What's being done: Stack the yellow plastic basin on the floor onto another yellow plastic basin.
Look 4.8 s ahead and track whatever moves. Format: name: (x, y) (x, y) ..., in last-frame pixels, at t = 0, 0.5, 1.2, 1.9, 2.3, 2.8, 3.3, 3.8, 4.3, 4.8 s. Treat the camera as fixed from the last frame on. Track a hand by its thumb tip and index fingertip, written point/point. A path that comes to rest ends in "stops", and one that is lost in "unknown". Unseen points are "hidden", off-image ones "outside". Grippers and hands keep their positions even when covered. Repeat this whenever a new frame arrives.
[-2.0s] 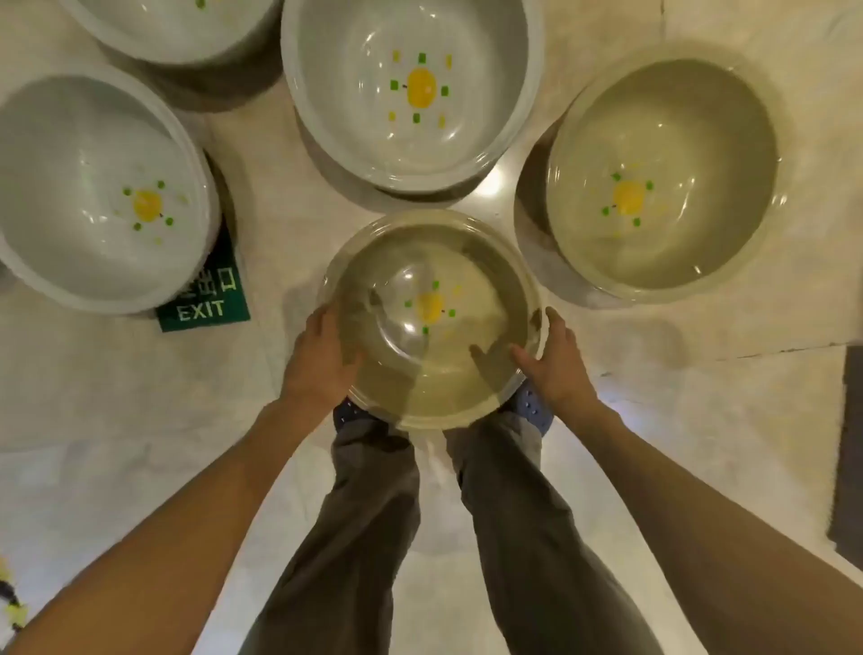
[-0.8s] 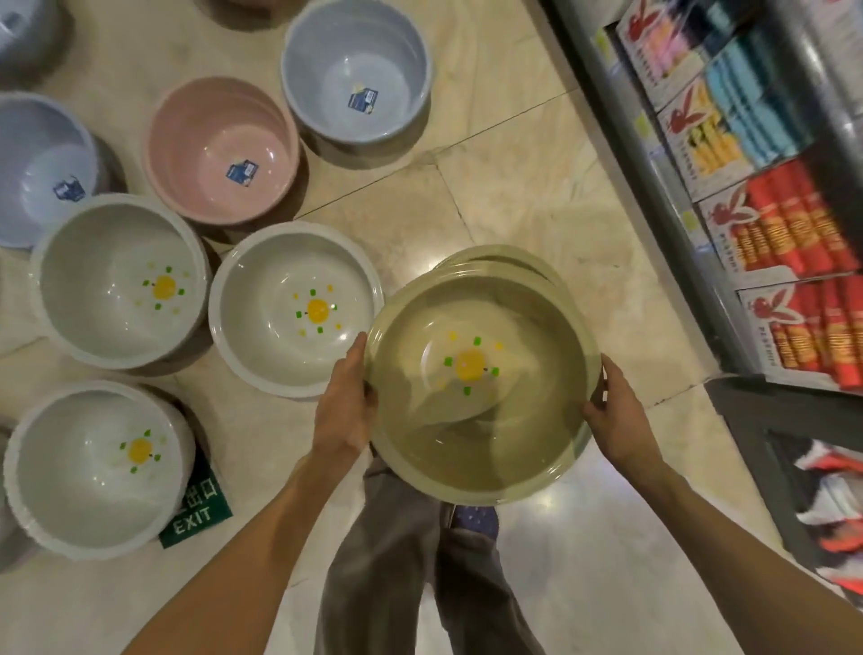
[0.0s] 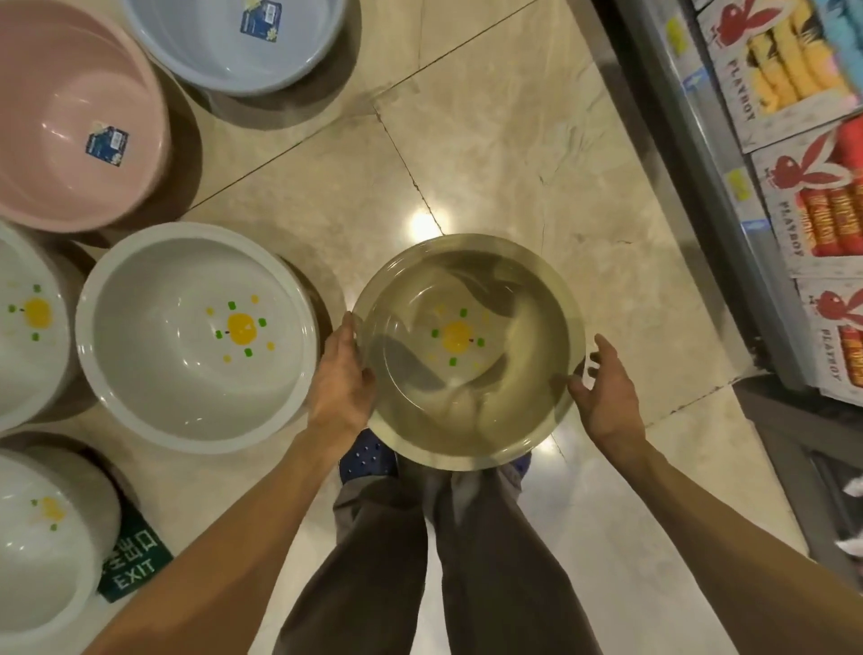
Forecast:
yellow plastic basin: (468, 351) (470, 350) (297, 386) (99, 403) (139, 365) (165, 348) (162, 354) outside outside outside
left hand: (369, 367)/(349, 309) (366, 360)/(349, 296) (171, 446)/(111, 393) (53, 506)/outside (98, 465)/(47, 449) (135, 449)/(79, 435) (135, 448)/(75, 438) outside outside outside
right hand: (567, 374)/(597, 338) (562, 362)/(578, 329) (428, 338)/(440, 268) (152, 311)/(165, 266) (188, 273)/(189, 232) (227, 285)/(227, 231) (206, 283)/(209, 244) outside outside outside

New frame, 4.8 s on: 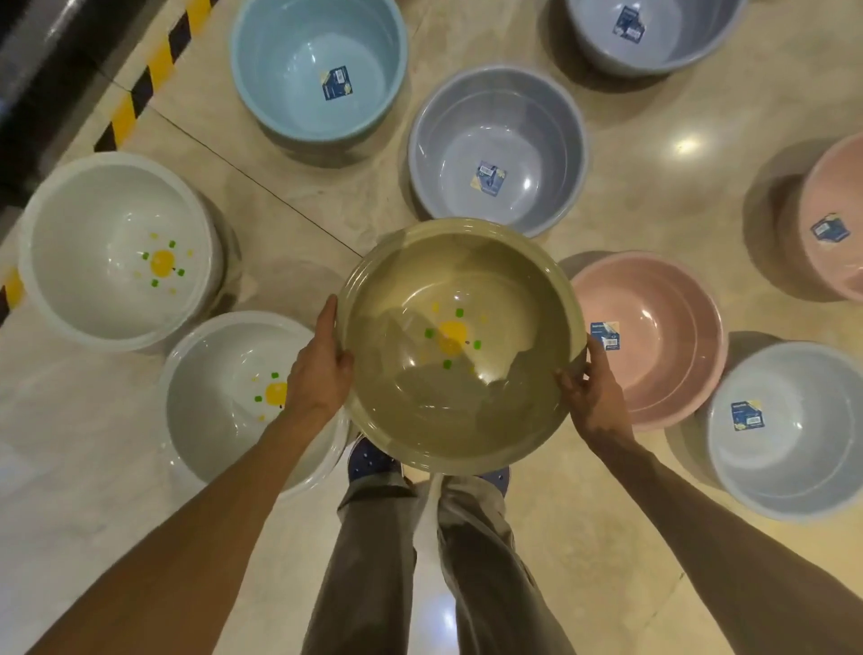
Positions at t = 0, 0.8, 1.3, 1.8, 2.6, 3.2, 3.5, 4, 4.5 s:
yellow plastic basin: (461, 346) (452, 329) (455, 326) (424, 315) (259, 413) (281, 402) (288, 402) (270, 403) (178, 355)
left hand: (345, 351)/(325, 295) (361, 310)/(347, 264) (356, 305)/(358, 267) (285, 314)/(271, 268) (87, 531)/(71, 493) (157, 490)/(138, 490) (174, 476)/(169, 470) (137, 488)/(139, 478) outside
right hand: (556, 363)/(578, 332) (516, 372)/(540, 360) (521, 369)/(542, 347) (506, 341)/(515, 306) (239, 382)/(275, 333) (291, 368)/(301, 321) (279, 361)/(295, 333) (258, 358)/(264, 332) (172, 287)/(175, 275)

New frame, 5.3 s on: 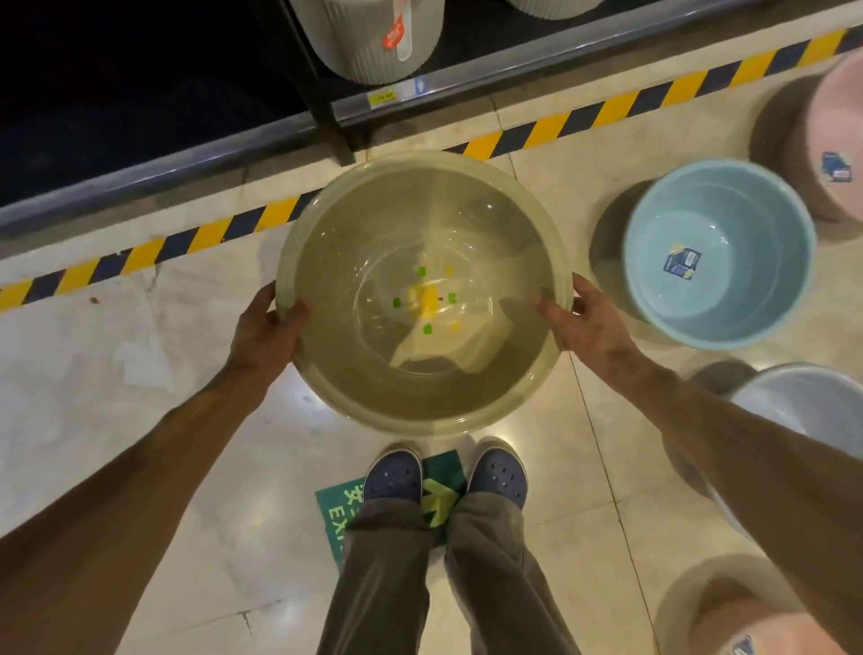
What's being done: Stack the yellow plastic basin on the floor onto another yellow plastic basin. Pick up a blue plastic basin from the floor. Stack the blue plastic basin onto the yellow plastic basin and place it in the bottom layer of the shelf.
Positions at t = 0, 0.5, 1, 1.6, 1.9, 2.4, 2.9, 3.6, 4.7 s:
left hand: (308, 302)/(296, 284) (329, 320)/(303, 272) (449, 323)/(447, 260) (731, 518)/(745, 427) outside outside outside outside outside
right hand: (538, 297)/(542, 278) (497, 322)/(519, 288) (554, 366)/(586, 306) (790, 614)/outside outside outside outside outside outside

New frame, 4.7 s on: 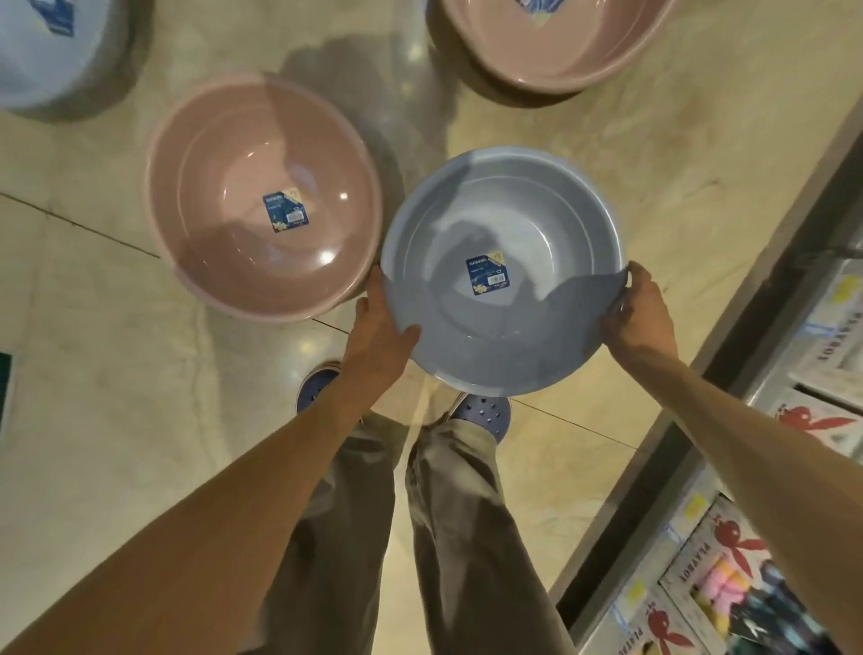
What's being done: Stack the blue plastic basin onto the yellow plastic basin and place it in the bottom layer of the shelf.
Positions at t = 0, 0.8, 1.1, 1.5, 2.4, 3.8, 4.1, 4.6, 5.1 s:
light blue plastic basin: (503, 270) (250, 218) (252, 201) (263, 203) outside outside outside outside outside
left hand: (417, 325)/(382, 259) (175, 318)/(96, 271) (186, 294)/(132, 262) (206, 291)/(147, 248) outside outside outside outside outside
right hand: (605, 298)/(616, 275) (369, 217)/(346, 162) (343, 192)/(368, 141) (350, 194)/(358, 157) outside outside outside outside outside

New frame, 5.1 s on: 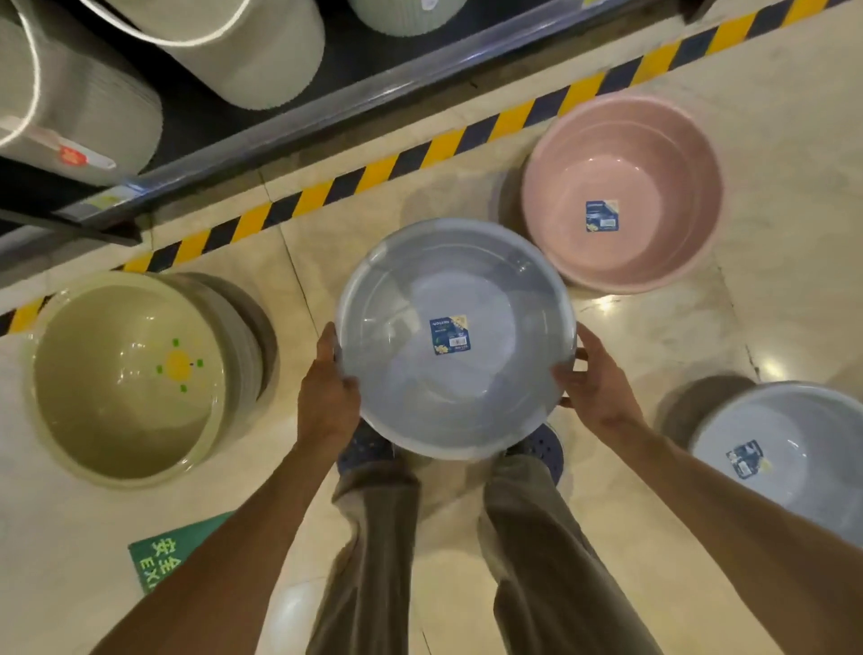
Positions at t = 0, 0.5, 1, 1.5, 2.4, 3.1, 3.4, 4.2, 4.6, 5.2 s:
light blue plastic basin: (456, 338) (443, 319) (458, 320) (566, 259) (641, 180) (714, 205) (826, 287) outside (823, 501) outside
left hand: (354, 369)/(335, 318) (367, 335)/(351, 298) (374, 332)/(361, 286) (458, 244)/(453, 179) (568, 138)/(592, 101) (641, 151)/(696, 94) (756, 210)/(808, 143) outside (848, 422)/outside outside
right hand: (546, 360)/(564, 321) (529, 344)/(547, 320) (541, 352)/(552, 316) (659, 320)/(692, 284) (697, 260)/(723, 263) (768, 282)/(792, 279) outside (843, 617)/(862, 640) (773, 582)/(771, 606) (860, 592)/(856, 611)

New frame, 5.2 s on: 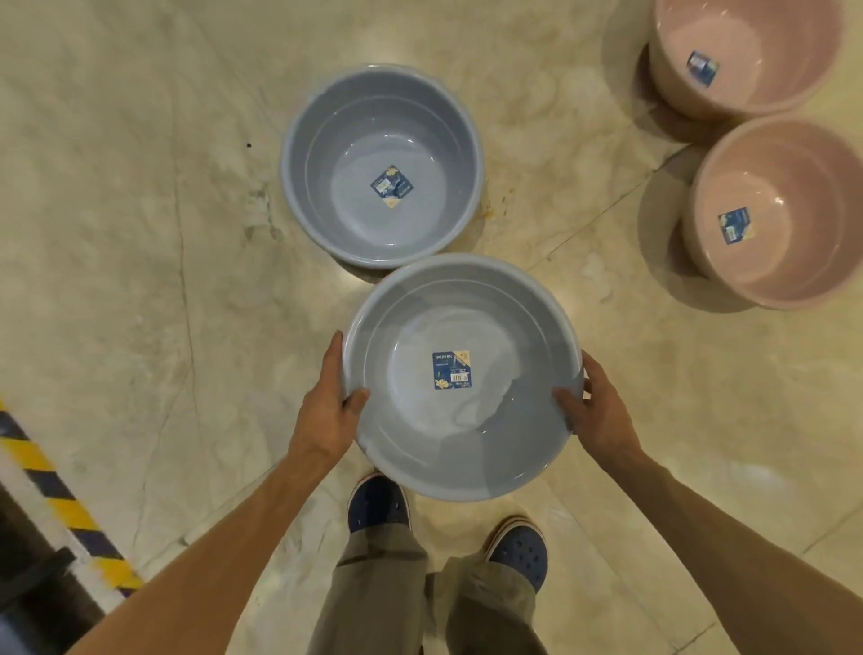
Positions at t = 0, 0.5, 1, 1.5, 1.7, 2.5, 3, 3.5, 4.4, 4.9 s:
light blue plastic basin: (462, 377) (399, 213) (386, 115) (385, 146) (385, 155) outside outside outside outside outside
left hand: (370, 384)/(336, 331) (259, 198)/(211, 125) (274, 98)/(254, 68) (304, 131)/(275, 110) (296, 156)/(284, 124) outside outside outside outside outside
right hand: (551, 381)/(569, 349) (527, 228)/(558, 188) (490, 124)/(512, 104) (470, 173)/(502, 164) (463, 174)/(482, 160) (709, 36)/(725, 26) outside (862, 44)/outside (737, 71)/(743, 106) (786, 44)/(803, 65)

